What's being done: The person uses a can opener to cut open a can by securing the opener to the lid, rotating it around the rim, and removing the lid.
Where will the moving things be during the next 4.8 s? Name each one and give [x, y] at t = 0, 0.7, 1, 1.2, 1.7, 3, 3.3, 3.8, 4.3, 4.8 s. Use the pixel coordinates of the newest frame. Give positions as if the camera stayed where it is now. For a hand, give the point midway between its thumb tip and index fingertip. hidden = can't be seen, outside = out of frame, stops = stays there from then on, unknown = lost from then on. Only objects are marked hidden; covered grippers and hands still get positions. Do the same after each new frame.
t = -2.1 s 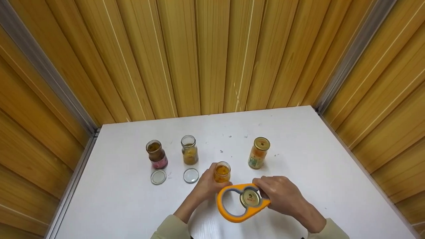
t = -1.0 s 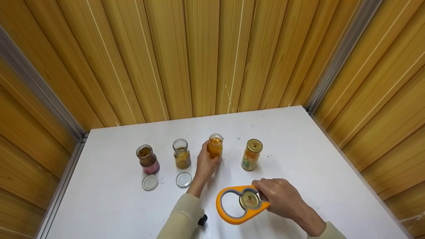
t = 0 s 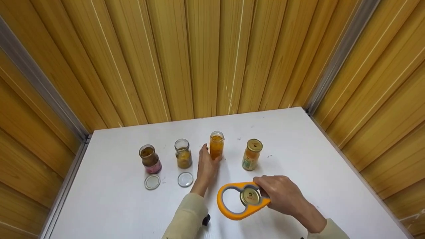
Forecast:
orange and gray jar opener: [244, 200] [238, 199] [236, 200] [236, 200] [233, 201] [229, 206] [228, 207] [229, 207] [234, 203] [240, 198]
gold metal lid: [250, 196] [245, 196] [243, 196] [242, 196] [240, 197] [236, 201] [236, 202] [234, 204] [219, 200] [211, 179]
left hand: [216, 152] [217, 164] [221, 174] [224, 182] [231, 196] [238, 200] [239, 201] [238, 202] [225, 204] [215, 184]
right hand: [259, 193] [256, 192] [252, 193] [250, 193] [249, 195] [247, 198] [246, 199] [248, 198] [250, 197] [257, 194]

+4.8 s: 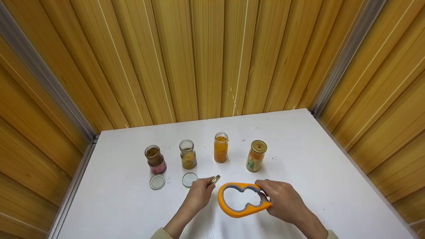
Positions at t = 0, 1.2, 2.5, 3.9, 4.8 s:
orange and gray jar opener: [244, 199] [246, 200] [250, 199] [292, 176] [299, 173]
gold metal lid: [215, 179] [221, 175] [223, 175] hidden [221, 174]
left hand: [219, 184] [223, 178] [226, 176] [247, 162] [262, 154]
right hand: [261, 195] [262, 197] [266, 197] [309, 178] [314, 177]

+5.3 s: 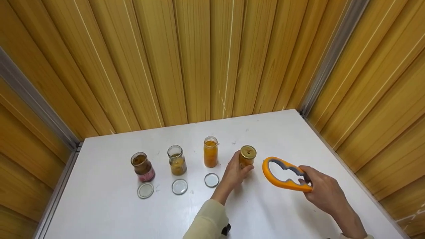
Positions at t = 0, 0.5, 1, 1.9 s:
orange and gray jar opener: [288, 175] [277, 174] [265, 178] [222, 203]
fruit jar with green label: [246, 161] [243, 172] [236, 190] [218, 218]
gold metal lid: [248, 152] [245, 163] [238, 182] [219, 207]
left hand: [252, 159] [250, 172] [245, 189] [226, 213]
right hand: [302, 179] [293, 177] [281, 180] [242, 197]

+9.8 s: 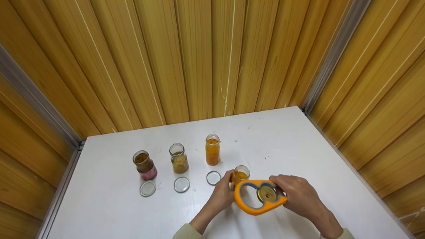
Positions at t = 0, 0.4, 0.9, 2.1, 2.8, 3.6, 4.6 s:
orange and gray jar opener: [260, 196] [262, 194] [262, 192] [272, 187] [272, 184] [264, 189] [253, 199]
fruit jar with green label: [240, 179] [244, 166] [246, 153] [248, 145] stops
gold metal lid: [267, 195] [268, 192] [268, 190] [278, 186] [278, 183] [270, 188] [259, 196]
left hand: [245, 183] [247, 170] [248, 157] [247, 154] [257, 171] [257, 187] [256, 196]
right hand: [277, 190] [279, 189] [278, 187] [289, 185] [289, 181] [280, 184] [270, 193]

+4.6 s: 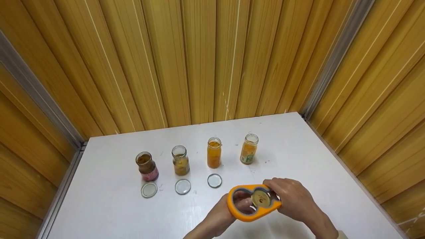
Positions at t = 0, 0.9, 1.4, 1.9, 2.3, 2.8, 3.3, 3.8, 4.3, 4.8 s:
orange and gray jar opener: [254, 201] [249, 208] [247, 210] [248, 210] [253, 206] [262, 199] [271, 193] [282, 187] [299, 180] [302, 179]
gold metal lid: [260, 199] [256, 205] [254, 207] [252, 209] [246, 210] [233, 198] [238, 183] [247, 177] [250, 175] [254, 178]
left hand: [257, 197] [253, 202] [254, 206] [251, 207] [249, 212] [239, 198] [240, 183] [249, 181] [252, 178] [257, 181]
right hand: [271, 195] [266, 201] [264, 203] [264, 204] [267, 201] [275, 198] [286, 194] [297, 192] [315, 187] [321, 187]

